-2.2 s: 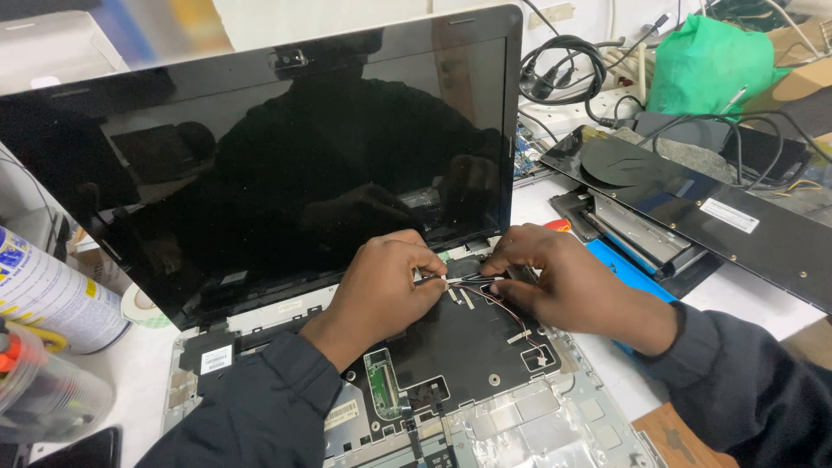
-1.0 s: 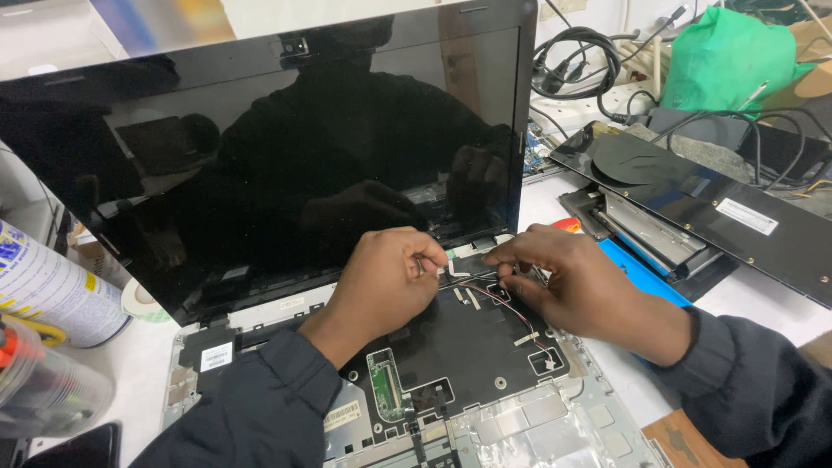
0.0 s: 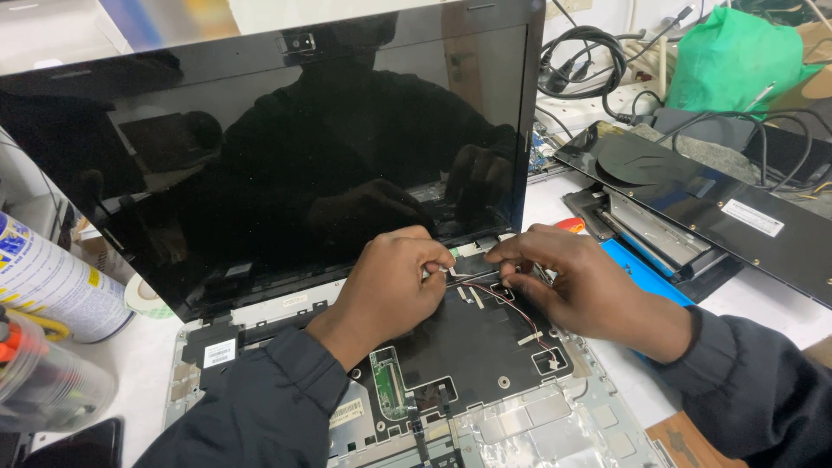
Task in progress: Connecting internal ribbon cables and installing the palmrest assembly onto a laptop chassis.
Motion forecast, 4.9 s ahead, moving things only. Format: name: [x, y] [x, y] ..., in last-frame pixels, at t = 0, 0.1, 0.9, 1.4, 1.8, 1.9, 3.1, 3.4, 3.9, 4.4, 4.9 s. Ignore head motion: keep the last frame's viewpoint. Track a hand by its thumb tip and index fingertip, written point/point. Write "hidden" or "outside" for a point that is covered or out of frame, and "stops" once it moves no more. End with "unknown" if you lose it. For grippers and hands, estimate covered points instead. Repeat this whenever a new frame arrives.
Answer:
right hand: [504, 276]/[488, 261] [504, 277]/[489, 259] [520, 253]/[501, 248] [522, 252]/[505, 246] [486, 273]/[475, 267] [480, 269]/[472, 268] [503, 257]/[494, 254] [505, 256]/[494, 254] [502, 257]/[498, 255] [495, 263]/[488, 256] [490, 267]/[471, 267]

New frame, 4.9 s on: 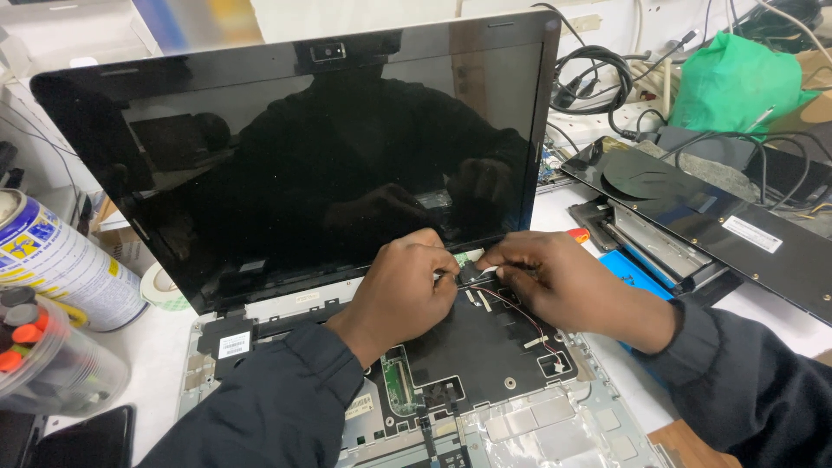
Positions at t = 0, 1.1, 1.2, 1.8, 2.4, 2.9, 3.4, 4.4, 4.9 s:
thin internal laptop cable with white connector: [477, 278] [464, 280] [463, 281] [470, 275] [462, 276] [462, 276] [457, 274] [467, 262] [468, 270]
left hand: [443, 262]/[451, 284] [437, 267]/[461, 267] [438, 272]/[467, 270] [443, 272]/[454, 285] [446, 274]/[456, 269] [443, 274]/[454, 282] [432, 267]/[441, 270] [452, 271]/[464, 264] [455, 268]/[467, 263]
right hand: [499, 271]/[481, 271] [509, 289]/[463, 284] [511, 289]/[466, 284] [490, 262]/[476, 263] [480, 273]/[466, 270] [480, 273]/[469, 271] [477, 275]/[464, 270] [478, 265]/[468, 256] [481, 277]/[471, 273]

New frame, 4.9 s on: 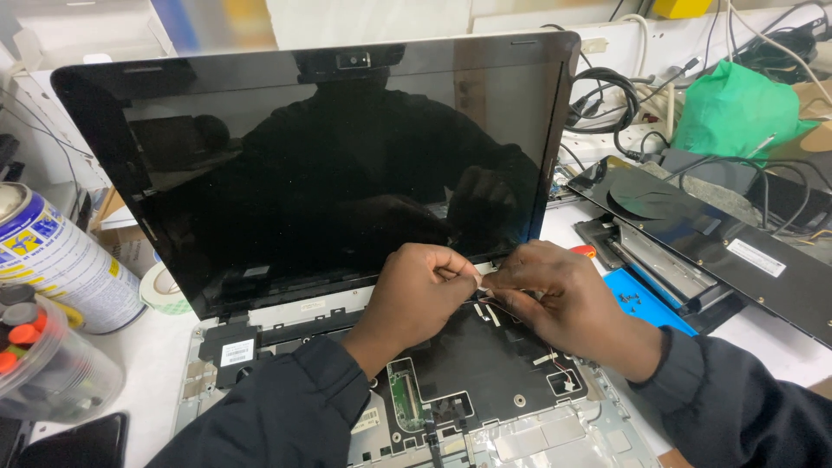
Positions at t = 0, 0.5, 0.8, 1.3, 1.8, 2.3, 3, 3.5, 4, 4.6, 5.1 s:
left hand: [466, 281]/[478, 276] [461, 279]/[473, 284] [453, 276]/[466, 279] [451, 285]/[465, 286] [451, 286]/[452, 305] [451, 287]/[452, 306] [451, 286]/[454, 303] [452, 278]/[457, 293] [450, 280]/[459, 291] [447, 285]/[456, 291] [449, 280]/[456, 297]
right hand: [492, 291]/[483, 287] [482, 296]/[478, 294] [485, 286]/[481, 285] [482, 280]/[477, 281] [479, 286]/[476, 283] [475, 278]/[473, 279] [477, 282]/[470, 278] stops

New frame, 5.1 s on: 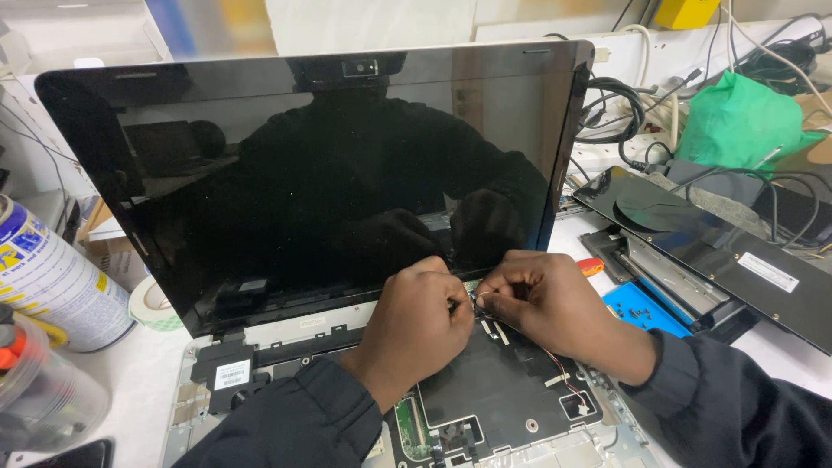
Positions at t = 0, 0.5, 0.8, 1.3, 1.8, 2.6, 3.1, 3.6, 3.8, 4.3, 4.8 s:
thin internal laptop cable with white connector: [474, 302] [475, 303] [476, 301] [479, 302] [478, 298] [480, 303] [501, 306] [515, 312] [511, 315] [508, 312] [529, 330]
left hand: [455, 296]/[461, 315] [453, 294]/[458, 314] [456, 293]/[455, 312] [458, 293]/[457, 308] [466, 291]/[473, 278] [458, 298]/[471, 278] [464, 300]/[482, 283] [487, 314]/[497, 302] [487, 319]/[499, 297] [470, 301]/[485, 292] [479, 352]/[520, 305]
right hand: [487, 302]/[479, 300] [490, 302]/[480, 301] [503, 314]/[474, 304] [517, 318]/[489, 312] [521, 319]/[480, 307] [515, 323]/[491, 312] [554, 294]/[528, 283] [575, 323]/[554, 328] [615, 347]/[589, 344] outside/[636, 413] outside/[643, 419]

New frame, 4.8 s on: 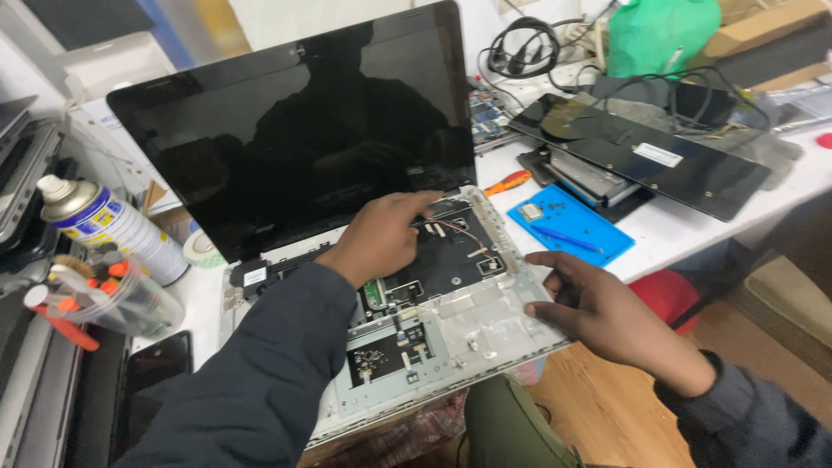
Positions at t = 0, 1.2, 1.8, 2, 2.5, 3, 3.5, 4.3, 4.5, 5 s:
left hand: [409, 231]/[434, 197] [411, 234]/[420, 196] [410, 238]/[421, 192] [405, 246]/[428, 223] [409, 249]/[433, 223] [408, 254]/[434, 239] stops
right hand: [538, 308]/[530, 261] [449, 217]/[439, 207] [452, 220]/[434, 217] [456, 221]/[435, 217] [458, 218]/[444, 215] [463, 206]/[454, 205] [446, 210]/[442, 209] [441, 214]/[433, 212] [441, 218]/[436, 217] [446, 220]/[432, 217]

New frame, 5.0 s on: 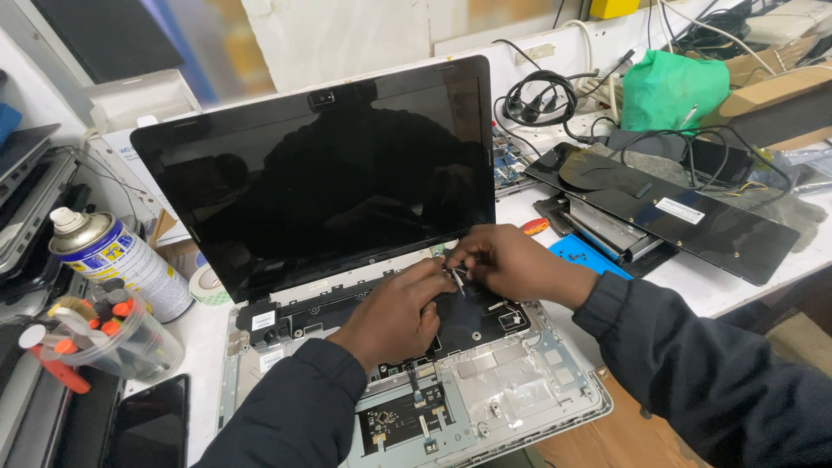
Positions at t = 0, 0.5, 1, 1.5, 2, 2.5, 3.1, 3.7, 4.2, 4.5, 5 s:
left hand: [428, 306]/[453, 291] [429, 305]/[453, 292] [429, 307]/[453, 293] [428, 308]/[451, 293] [427, 307]/[439, 272] [422, 311]/[444, 255] [426, 313]/[447, 271] [428, 309]/[445, 273] [433, 306]/[444, 272] [433, 308]/[448, 279] [432, 308]/[451, 282]
right hand: [469, 272]/[454, 268] [459, 278]/[455, 278] [456, 273]/[450, 270] [459, 278]/[455, 278] [472, 280]/[466, 268] [456, 273]/[453, 271] [467, 283]/[464, 284] [468, 272]/[460, 264] [470, 268]/[455, 245] [469, 275]/[455, 251] [478, 276]/[456, 242]

